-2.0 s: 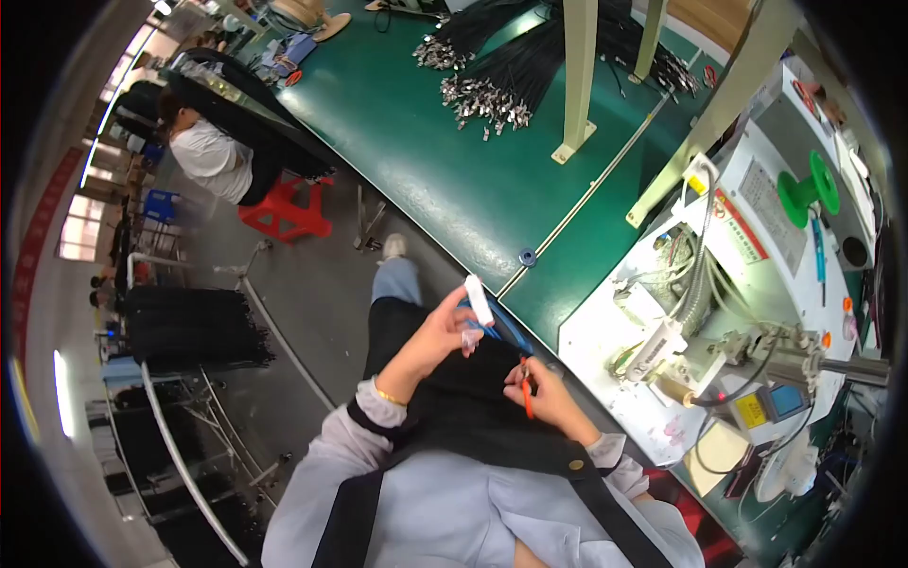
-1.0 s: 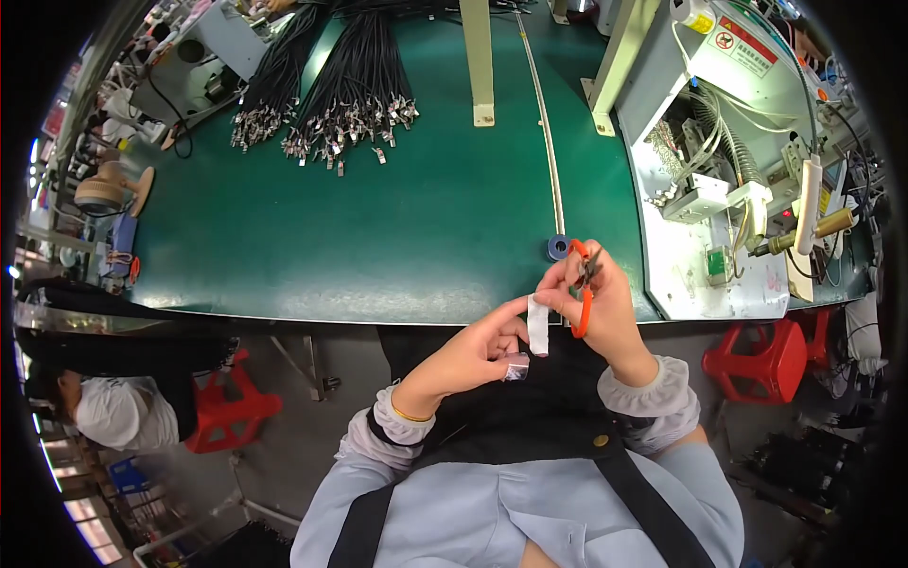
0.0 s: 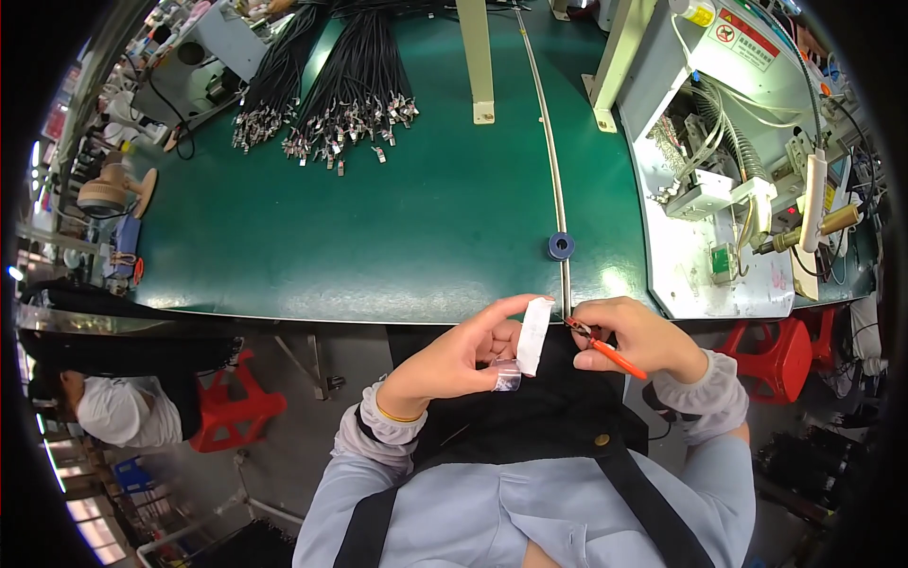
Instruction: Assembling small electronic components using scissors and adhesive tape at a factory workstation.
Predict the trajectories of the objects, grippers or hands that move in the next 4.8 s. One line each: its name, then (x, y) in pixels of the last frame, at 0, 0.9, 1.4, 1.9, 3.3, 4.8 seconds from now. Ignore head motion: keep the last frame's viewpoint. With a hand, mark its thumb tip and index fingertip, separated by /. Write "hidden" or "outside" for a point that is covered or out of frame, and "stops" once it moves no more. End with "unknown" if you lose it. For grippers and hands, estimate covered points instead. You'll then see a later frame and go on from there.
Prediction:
orange-handled scissors: (599, 345) (590, 292) (595, 319) (605, 329) (595, 287) (591, 340)
white adhesive tape strip: (533, 337) (527, 299) (531, 295) (544, 322) (531, 310) (530, 346)
small clear plastic packet: (506, 376) (496, 342) (482, 311) (445, 241) (443, 250) (443, 250)
left hand: (515, 380)/(541, 300) (506, 342)/(510, 263) (497, 313)/(490, 228) (448, 248)/(440, 216) (531, 334)/(517, 268) (524, 361)/(542, 294)
right hand: (576, 368)/(596, 344) (541, 290)/(576, 289) (555, 314)/(591, 319) (564, 327)/(605, 330) (551, 288)/(583, 283) (569, 375)/(599, 341)

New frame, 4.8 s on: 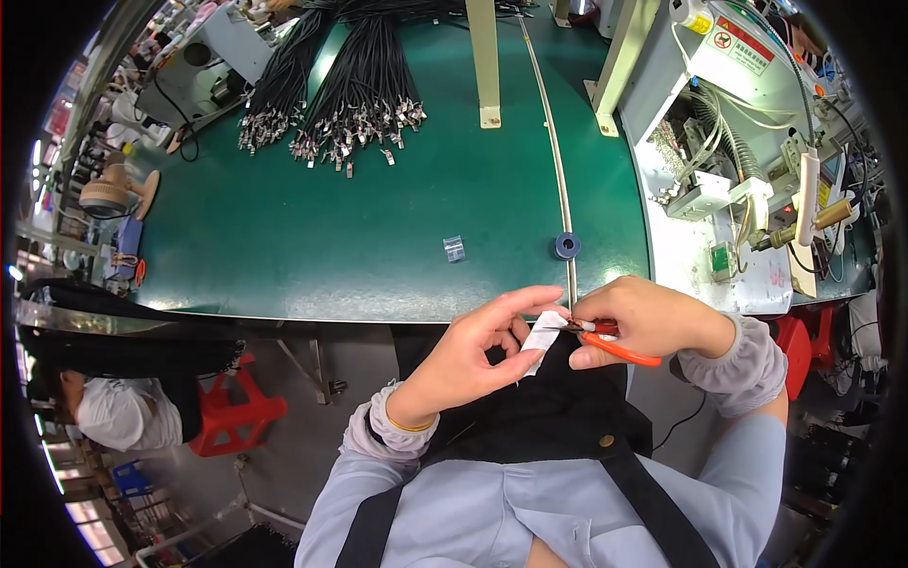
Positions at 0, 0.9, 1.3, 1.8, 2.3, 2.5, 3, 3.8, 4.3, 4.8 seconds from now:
orange-handled scissors: (599, 335) (593, 332) (592, 340) (585, 343) (593, 339) (589, 341) (584, 329) (606, 266) stops
white adhesive tape strip: (541, 341) (533, 349) (529, 358) (529, 354) (524, 356) (529, 356) (523, 353) (531, 304) (514, 315) (467, 248)
left hand: (534, 356)/(552, 290) (530, 357)/(549, 316) (526, 368)/(546, 311) (524, 365)/(547, 303) (521, 372)/(545, 304) (527, 370)/(547, 306) (524, 359)/(539, 284) (539, 317)/(505, 236) (519, 317)/(486, 240) (493, 260)/(434, 191)
right hand: (578, 369)/(606, 336) (579, 371)/(617, 327) (578, 379)/(610, 340) (570, 379)/(594, 341) (577, 383)/(592, 343) (573, 382)/(589, 343) (573, 363)/(586, 323) (542, 265)/(556, 248) (523, 259)/(545, 245) (513, 252)/(538, 197)

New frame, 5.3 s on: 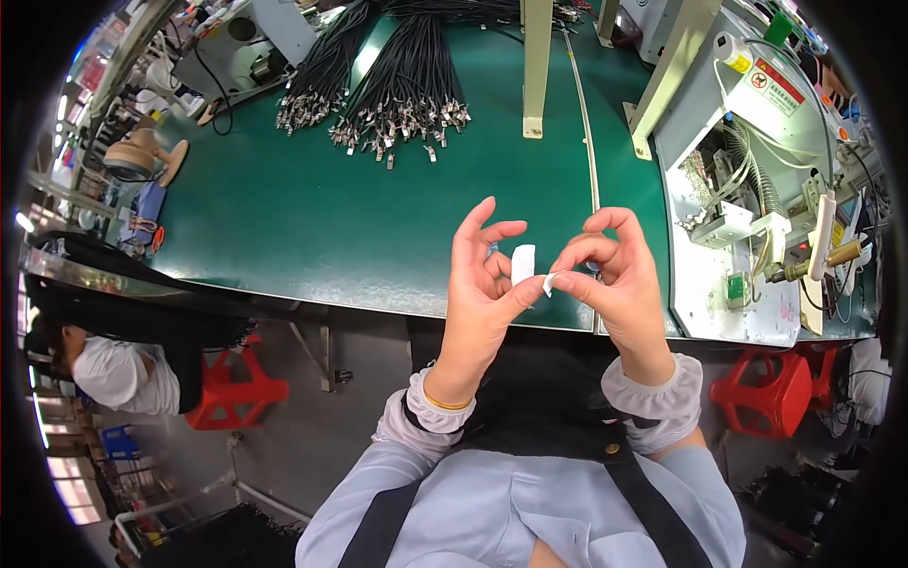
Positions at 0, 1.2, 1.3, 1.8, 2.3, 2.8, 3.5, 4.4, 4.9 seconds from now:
orange-handled scissors: (637, 280) (637, 280) (637, 280) (637, 280) (637, 280) (637, 280) (613, 290) (612, 289) (619, 316)
white adhesive tape strip: (522, 264) (511, 271) (513, 268) (526, 274) (534, 274) (545, 276) (533, 278) (533, 279) (539, 289)
left hand: (545, 278)/(490, 202) (538, 283)/(470, 211) (540, 283)/(471, 209) (556, 296)/(490, 214) (549, 298)/(495, 219) (550, 293)/(504, 221) (528, 285)/(502, 223) (538, 305)/(503, 222) unknown
right hand: (554, 277)/(587, 227) (538, 283)/(561, 257) (534, 285)/(554, 261) (566, 259)/(581, 230) (552, 263)/(581, 229) (554, 262)/(589, 229) (630, 306)/(632, 285) (634, 305)/(631, 279) (626, 329)/(628, 310)

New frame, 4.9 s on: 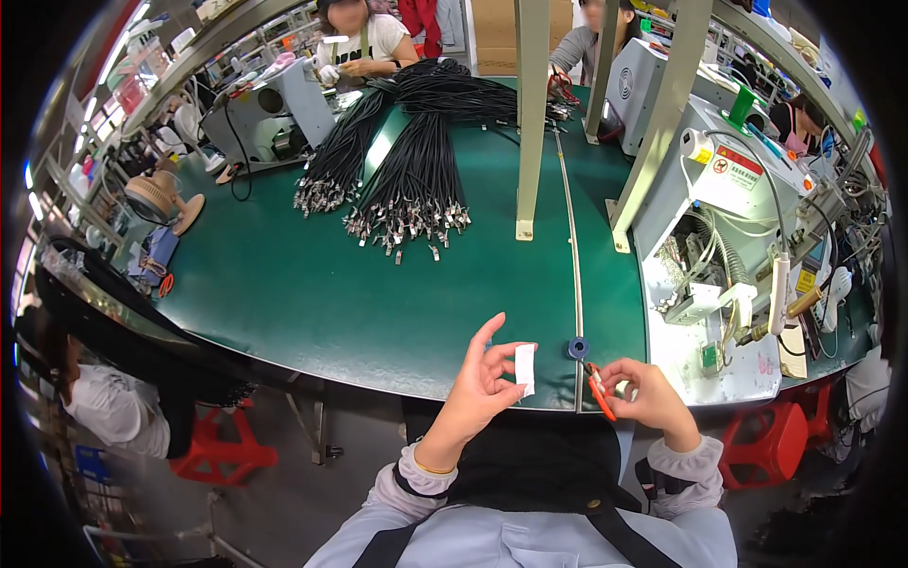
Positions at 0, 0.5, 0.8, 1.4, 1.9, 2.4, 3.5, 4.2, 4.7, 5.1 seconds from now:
orange-handled scissors: (600, 392) (608, 397) (609, 408) (600, 405) (600, 404) (601, 403) (610, 347) stops
white adhesive tape strip: (529, 372) (536, 381) (546, 402) (553, 408) (551, 414) (549, 415) (547, 385) (547, 390) (534, 365) (535, 366)
right hand: (607, 403)/(609, 386) (591, 408)/(605, 398) (589, 425)/(607, 409) (585, 430)/(609, 408) (584, 430)/(613, 407) (583, 427)/(607, 409) (560, 358)/(556, 340) (564, 352)/(576, 351) (556, 379)/(565, 374) (553, 383)/(565, 372)

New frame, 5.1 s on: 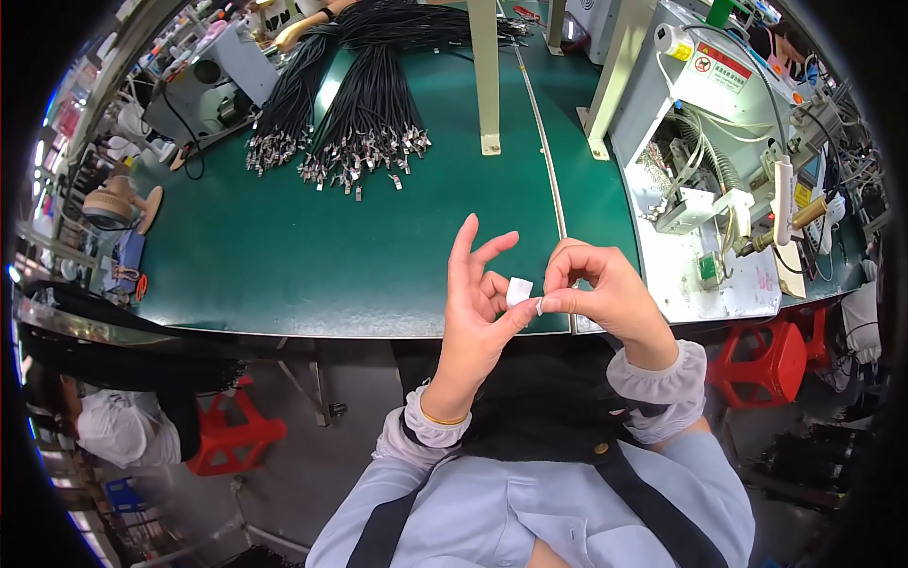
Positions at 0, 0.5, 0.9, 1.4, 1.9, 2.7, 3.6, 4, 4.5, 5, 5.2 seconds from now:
orange-handled scissors: (600, 264) (600, 264) (600, 264) (600, 264) (600, 264) (594, 295) (589, 322) (590, 325) (586, 323) (577, 291) (570, 298)
white adhesive tape strip: (518, 293) (509, 287) (515, 285) (529, 300) (542, 294) (515, 286) (540, 318) (538, 319) (519, 330) (527, 307) (537, 304)
left hand: (537, 304)/(472, 218) (532, 298)/(438, 227) (541, 300)/(448, 222) (551, 318)/(488, 228) (547, 314)/(484, 232) (517, 300)/(463, 221) (538, 344)/(517, 237) (537, 339)/(515, 233) (518, 321)/(513, 239) (512, 299)/(483, 224) (528, 306)/(487, 227)
right hand: (541, 309)/(552, 295) (542, 309)/(542, 292) (554, 299)/(549, 279) (542, 288)/(538, 276) (542, 277)/(553, 269) (618, 303)/(613, 284) (580, 329)/(585, 313) (579, 325)/(592, 314) (575, 332)/(578, 315) (566, 279)/(576, 259) (550, 268)/(573, 257)

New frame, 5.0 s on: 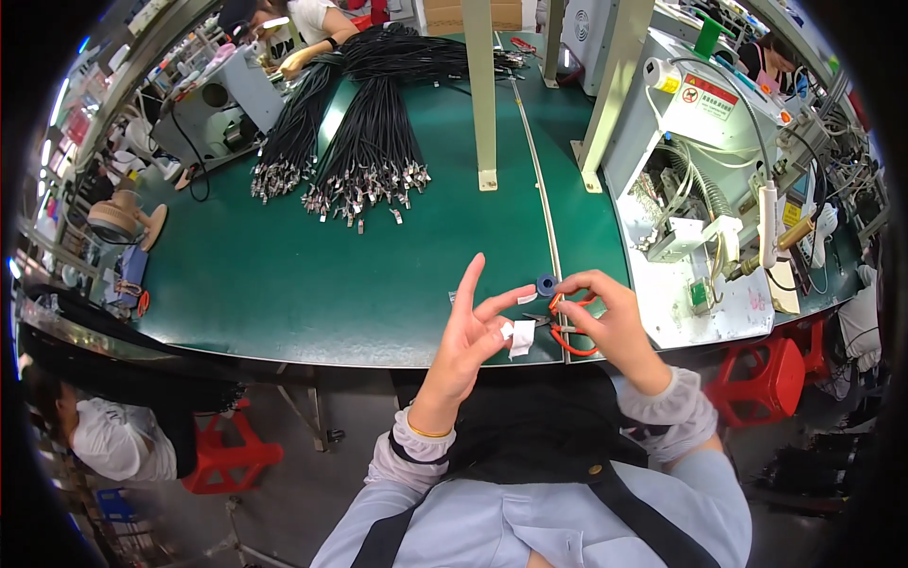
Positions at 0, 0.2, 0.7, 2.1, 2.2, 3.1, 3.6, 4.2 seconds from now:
orange-handled scissors: (569, 322) (562, 330) (562, 330) (562, 330) (562, 330) (562, 330) (562, 330) (581, 340)
white adhesive tape strip: (522, 338) (531, 336) (510, 321) (519, 318) (516, 320) (530, 322) (505, 317) (501, 322)
left hand: (508, 331)/(480, 259) (522, 338)/(484, 262) (512, 324)/(453, 256) (536, 330)/(461, 259) (537, 330)/(461, 259) (540, 345)/(477, 268) (509, 335)/(458, 263) (500, 335)/(453, 260)
right hand: (560, 310)/(570, 291) (545, 300)/(567, 290) (558, 301)/(592, 279) (530, 332)/(556, 294) (528, 335)/(549, 295) (533, 307)/(559, 281) (578, 303)/(593, 280) (584, 337)/(582, 323)

